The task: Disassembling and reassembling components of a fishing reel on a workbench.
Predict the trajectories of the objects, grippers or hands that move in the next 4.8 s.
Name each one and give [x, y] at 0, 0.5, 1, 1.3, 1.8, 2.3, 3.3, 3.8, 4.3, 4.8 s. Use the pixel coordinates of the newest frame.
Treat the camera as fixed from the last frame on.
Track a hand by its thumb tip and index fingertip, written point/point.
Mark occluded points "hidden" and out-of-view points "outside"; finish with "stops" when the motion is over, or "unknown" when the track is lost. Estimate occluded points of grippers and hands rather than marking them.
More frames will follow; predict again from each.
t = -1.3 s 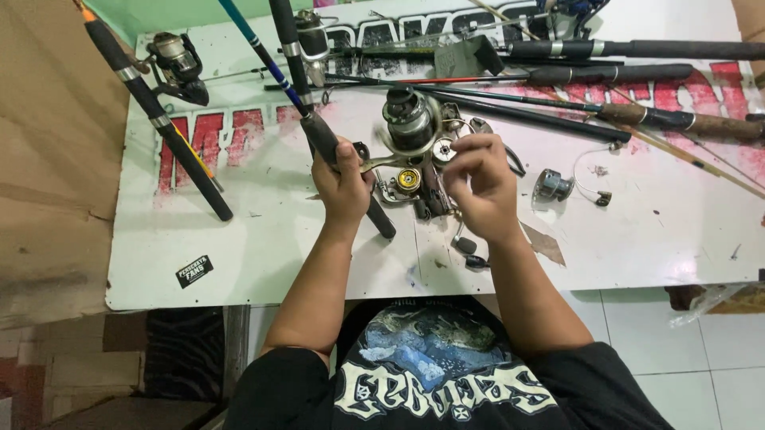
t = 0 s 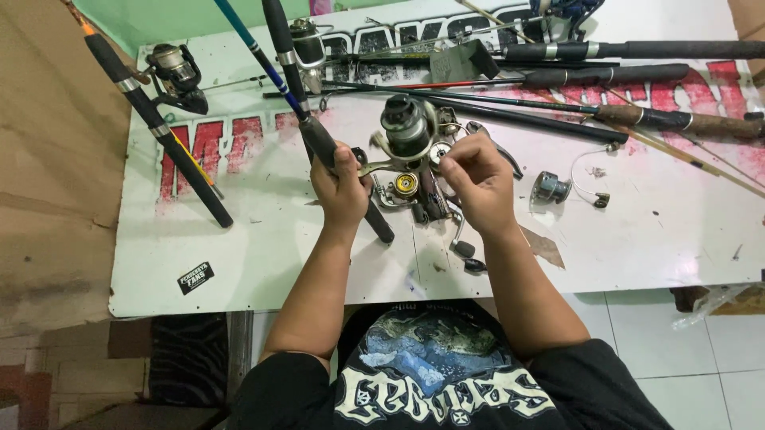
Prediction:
blue fishing rod with silver reel: [330, 159] [333, 160] [330, 159] [330, 158] [309, 158] [200, 104] [250, 74] [252, 71] [254, 64] [260, 87]
left hand: [342, 150]/[350, 155] [349, 154]/[354, 156] [344, 150]/[351, 154] [346, 153]/[354, 156] [318, 145]/[326, 147] [207, 84]/[215, 83] [253, 50]/[254, 58] [255, 46]/[258, 57] [262, 49]/[254, 56] [312, 175]/[304, 168]
right hand: [445, 164]/[450, 164] [421, 160]/[449, 109] [450, 181]/[462, 191] [441, 163]/[453, 141] [430, 189]/[433, 194] [438, 187]/[441, 193] [448, 195]/[453, 202] [447, 199]/[452, 205] [451, 199]/[455, 207] [489, 196]/[484, 190]

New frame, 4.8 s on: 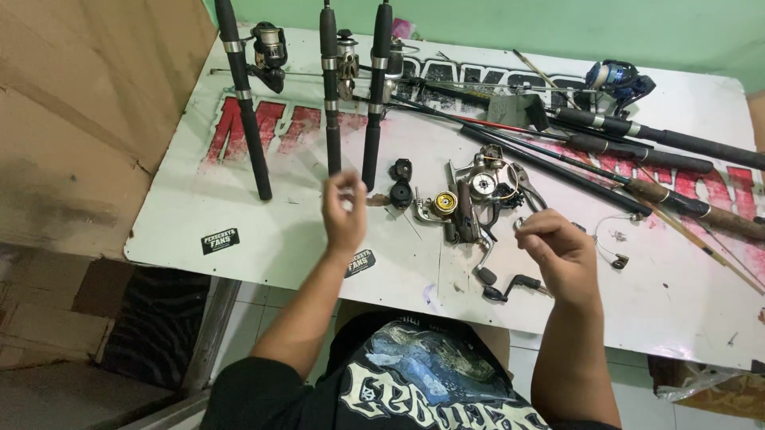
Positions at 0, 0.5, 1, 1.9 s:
left hand: [361, 183]/[355, 175] [395, 219]/[396, 214] [402, 220]/[403, 216] [446, 226]/[448, 201]
right hand: [528, 241]/[523, 234] [538, 235]/[546, 222] [456, 239]/[473, 216] [457, 224]/[468, 211]

